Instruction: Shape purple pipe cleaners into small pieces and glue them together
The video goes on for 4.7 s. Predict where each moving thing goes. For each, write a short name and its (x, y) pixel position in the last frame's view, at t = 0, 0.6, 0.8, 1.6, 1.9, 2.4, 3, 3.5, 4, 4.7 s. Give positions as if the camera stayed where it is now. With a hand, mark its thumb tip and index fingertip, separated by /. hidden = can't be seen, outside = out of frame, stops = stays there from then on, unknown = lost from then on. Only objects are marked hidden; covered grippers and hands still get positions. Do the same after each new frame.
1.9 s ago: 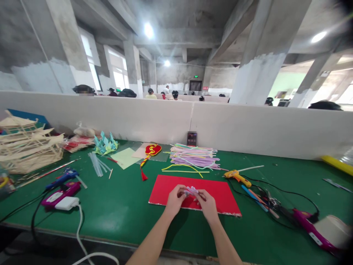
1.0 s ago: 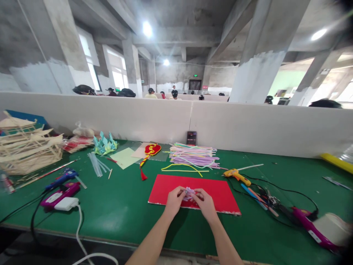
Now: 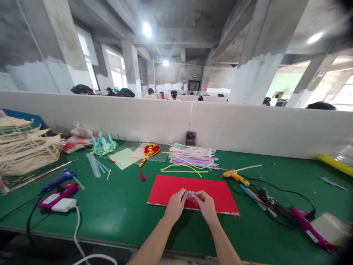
looped purple pipe cleaner piece: (190, 194) (190, 197) (190, 197) (191, 199) (194, 196) (190, 187) stops
long purple pipe cleaner: hidden hidden hidden hidden hidden hidden hidden hidden (210, 145) (199, 183)
left hand: (187, 193)/(189, 199) (188, 194)/(188, 202) (188, 194)/(188, 201) (189, 195)/(188, 203) (193, 199)/(189, 205) (179, 188)/(179, 184) (177, 192)/(178, 186) (178, 193)/(179, 187) (178, 190)/(178, 185) (181, 186)/(183, 184)
right hand: (192, 194)/(193, 196) (192, 195)/(193, 199) (193, 194)/(192, 196) (193, 195)/(192, 197) (196, 191)/(195, 193) (191, 182)/(190, 185) (195, 165)/(192, 162) (197, 159)/(196, 159) (209, 147)/(207, 145) (198, 184)/(193, 182)

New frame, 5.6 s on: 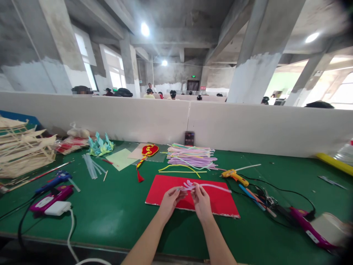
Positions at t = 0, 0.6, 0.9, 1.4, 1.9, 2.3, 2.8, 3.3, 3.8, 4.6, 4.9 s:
long purple pipe cleaner: (205, 185) (196, 176) (204, 175) (208, 179) (199, 172) (214, 185) (193, 168) (214, 188) (210, 194) (175, 170) (195, 169)
left hand: (179, 190)/(182, 189) (186, 198)/(187, 203) (183, 195)/(183, 199) (179, 188)/(181, 187) (187, 197)/(189, 199) (183, 191)/(186, 190) (188, 199)/(189, 202) (183, 192)/(182, 186) (183, 186)/(185, 184) (190, 196)/(193, 197) (188, 192)/(191, 192)
right hand: (197, 186)/(194, 185) (192, 187)/(189, 191) (191, 188)/(188, 189) (190, 188)/(188, 188) (190, 187)/(187, 190) (191, 187)/(188, 186) (186, 189)/(185, 190) (191, 187)/(190, 187) (189, 188)/(188, 189) (189, 188)/(187, 189) (193, 187)/(191, 186)

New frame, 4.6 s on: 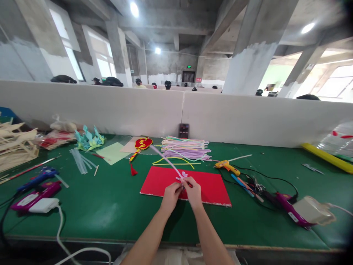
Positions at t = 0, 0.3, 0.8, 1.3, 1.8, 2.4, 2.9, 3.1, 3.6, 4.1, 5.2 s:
long purple pipe cleaner: (169, 163) (188, 161) (202, 166) (198, 164) (200, 164) (204, 165) (209, 172) (206, 183) (207, 187) (175, 212) (170, 213)
left hand: (183, 187)/(186, 188) (181, 183)/(184, 183) (180, 183)/(181, 182) (181, 186)/(184, 185) (182, 188)/(186, 187) (183, 188)/(187, 187) (182, 182)/(185, 185) (172, 177)/(175, 178) (173, 178)/(176, 179) (175, 180)/(180, 179) (177, 180)/(178, 174)
right hand: (182, 180)/(181, 180) (186, 178)/(184, 178) (186, 178)/(185, 177) (188, 178)/(186, 178) (187, 178)/(186, 178) (188, 178)/(186, 180) (194, 176)/(193, 178) (184, 180)/(183, 180) (190, 178)/(184, 177) (178, 184)/(181, 184) (183, 180)/(182, 180)

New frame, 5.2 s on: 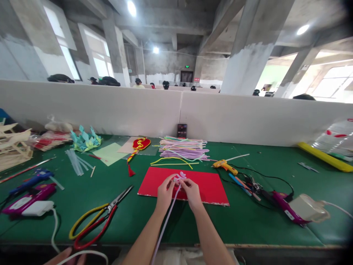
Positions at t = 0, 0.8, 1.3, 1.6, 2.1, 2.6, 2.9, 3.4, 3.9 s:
long purple pipe cleaner: (168, 214) (156, 168) (153, 171) (156, 171) (151, 179) (170, 173) (187, 170) (185, 171) (177, 159)
red and yellow handled scissors: (102, 214) (102, 214) (102, 214) (102, 214) (102, 214) (102, 214) (100, 217) (139, 190) (181, 187)
left hand: (175, 181)/(176, 175) (175, 181)/(177, 178) (176, 181)/(176, 182) (175, 181)/(176, 181) (177, 182)/(178, 181) (166, 182)/(167, 177) (131, 186)/(129, 184) (145, 162)/(143, 166) (186, 157)/(179, 159)
right hand: (181, 181)/(180, 180) (180, 182)/(180, 181) (180, 182)/(180, 180) (178, 184)/(177, 179) (180, 183)/(179, 181) (193, 177)/(192, 177) (201, 175)/(200, 175) (203, 174)/(203, 172) (185, 182)/(179, 182)

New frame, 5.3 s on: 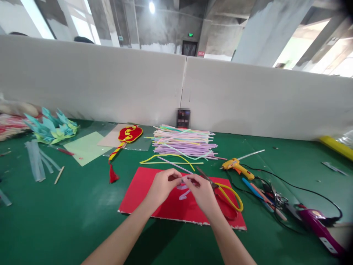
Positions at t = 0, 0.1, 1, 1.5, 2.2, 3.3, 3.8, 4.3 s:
looped purple pipe cleaner piece: (184, 187) (182, 185) (182, 192) (179, 180) (181, 182) (172, 166) (178, 171) (181, 177)
red and yellow handled scissors: (222, 193) (222, 193) (222, 193) (222, 193) (222, 193) (221, 187) (201, 204) (201, 204)
left hand: (183, 178)/(182, 180) (181, 176)/(181, 177) (178, 182)/(179, 186) (177, 174)/(179, 177) (179, 176)/(181, 178) (173, 161)/(173, 165) (181, 164)/(180, 169) (185, 171)/(184, 175)
right hand: (186, 178)/(184, 179) (184, 175)/(182, 178) (182, 180)/(181, 185) (183, 178)/(181, 178) (187, 176)/(185, 177) (213, 191)/(216, 192) (195, 212)/(197, 208) (193, 213)/(200, 215)

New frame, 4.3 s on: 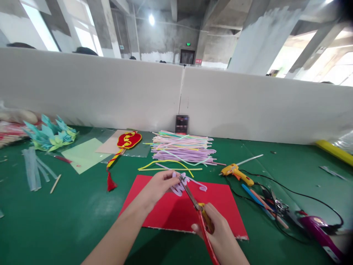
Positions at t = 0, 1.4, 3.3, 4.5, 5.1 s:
looped purple pipe cleaner piece: (180, 185) (165, 180) (161, 181) (163, 183) (166, 189)
long purple pipe cleaner: (192, 180) (192, 180) (192, 180) (192, 180) (171, 174)
red and yellow handled scissors: (201, 213) (225, 202) hidden (237, 202) (237, 202)
left hand: (183, 179)/(183, 183) (165, 176)/(165, 180) (160, 178)/(162, 182) (161, 178)/(163, 182) (164, 184)/(167, 179)
right hand: (193, 222)/(200, 225) (224, 211)/(228, 206) (175, 136)/(173, 139) (172, 148)/(173, 147) (183, 182)/(180, 183)

